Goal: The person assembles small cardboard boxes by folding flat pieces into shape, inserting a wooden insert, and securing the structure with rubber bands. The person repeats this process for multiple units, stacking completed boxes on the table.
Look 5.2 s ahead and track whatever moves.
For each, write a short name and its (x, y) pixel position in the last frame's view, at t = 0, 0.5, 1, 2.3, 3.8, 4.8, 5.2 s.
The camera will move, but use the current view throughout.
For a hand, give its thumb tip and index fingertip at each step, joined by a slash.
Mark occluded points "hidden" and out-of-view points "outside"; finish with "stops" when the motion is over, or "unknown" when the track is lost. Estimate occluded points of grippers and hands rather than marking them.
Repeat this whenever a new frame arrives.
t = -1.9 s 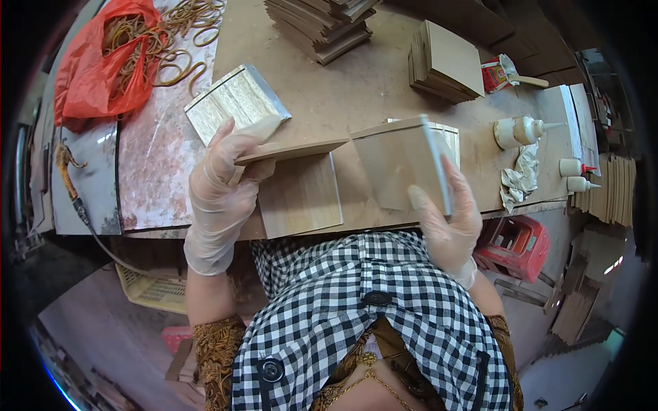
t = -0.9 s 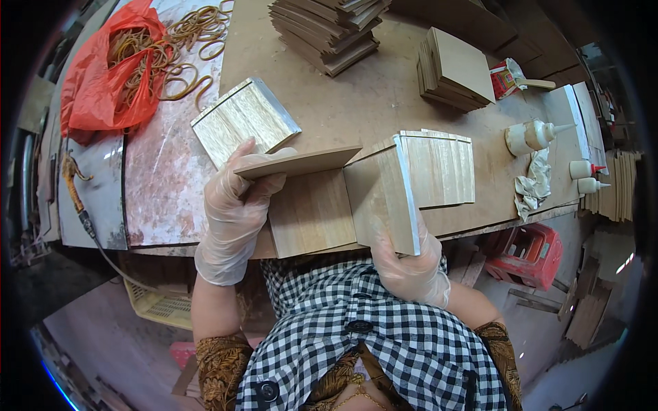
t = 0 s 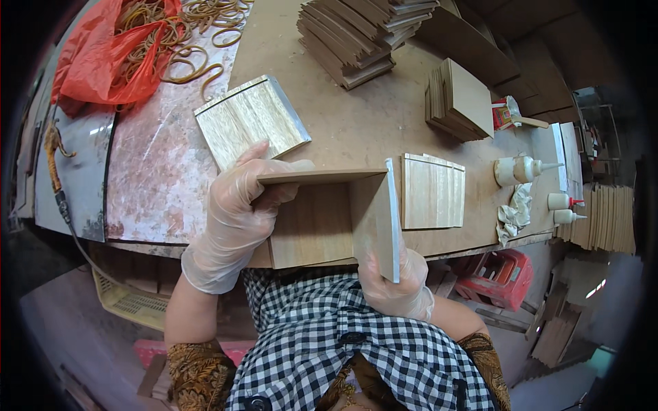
wood-grain panel with brown back: (431, 192) (431, 192) (431, 192) (431, 192) (423, 190) (229, 319) (219, 229)
left hand: (279, 187)/(300, 177) (284, 182)/(295, 169) (290, 179)/(298, 154) (293, 181)/(297, 162) (291, 280)/(254, 264) (274, 366)/(207, 305) (222, 250)/(210, 218)
right hand: (364, 252)/(384, 215) (360, 244)/(387, 201) (362, 271)/(409, 202) (364, 256)/(366, 232) (410, 228)/(419, 134) (391, 348)/(573, 330) (353, 282)/(394, 185)

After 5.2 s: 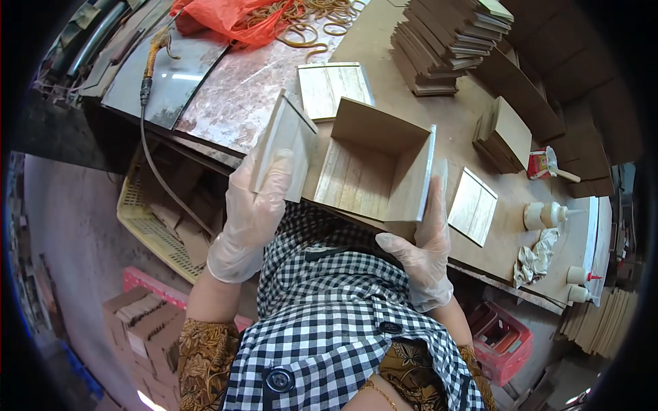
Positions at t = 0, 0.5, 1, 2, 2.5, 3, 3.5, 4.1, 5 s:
plain brown cardboard panel: (378, 128) (378, 128) (378, 128) (378, 134) (376, 128) (405, 133) stops
wood-grain panel with silver edge: (413, 181) (422, 190) (422, 196) (408, 194) (411, 180) (441, 177) (442, 178) (441, 180) (448, 183)
wood-grain panel: (356, 180) (356, 180) (356, 180) (359, 180) (355, 181) (387, 183) (388, 181) (387, 179) (391, 190)
wood-grain panel with brown back: (286, 146) (305, 140) (317, 148) (318, 153) (324, 145) (361, 155) (362, 155) (364, 156) (377, 162)
left hand: (282, 158)/(282, 138) (307, 155)/(305, 122) (320, 159)/(317, 123) (322, 166)/(325, 146) (266, 164)/(297, 102) (315, 139)/(354, 120) (321, 118)/(351, 105) (328, 119)/(366, 116) (292, 112)/(315, 88)
right hand: (375, 243)/(434, 173) (362, 235)/(400, 188) (365, 233)/(397, 195) (370, 225)/(405, 173) (368, 221)/(415, 160) (401, 217)/(434, 162) (493, 152)/(440, 121) (471, 150)/(424, 121) (485, 165)/(482, 128)

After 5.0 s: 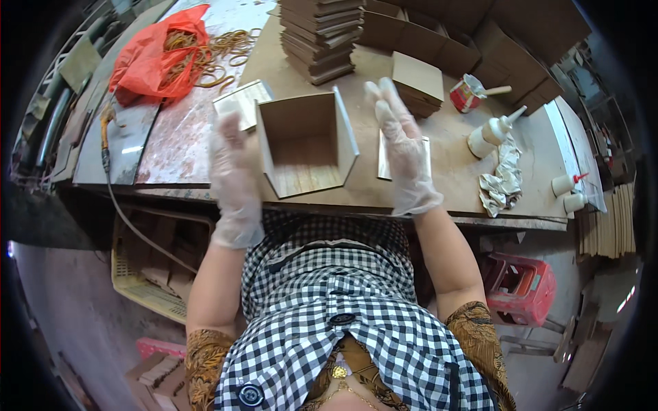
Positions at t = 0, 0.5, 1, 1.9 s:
wood-grain panel with brown back: (399, 158) (403, 155) (429, 127) (371, 142)
left hand: (212, 136)/(228, 112) (206, 203)/(213, 166) (275, 239)/(282, 208) (353, 156)/(336, 128)
right hand: (383, 109)/(381, 85) (393, 189)/(400, 109) (434, 151)/(449, 65) (437, 270)/(514, 13)

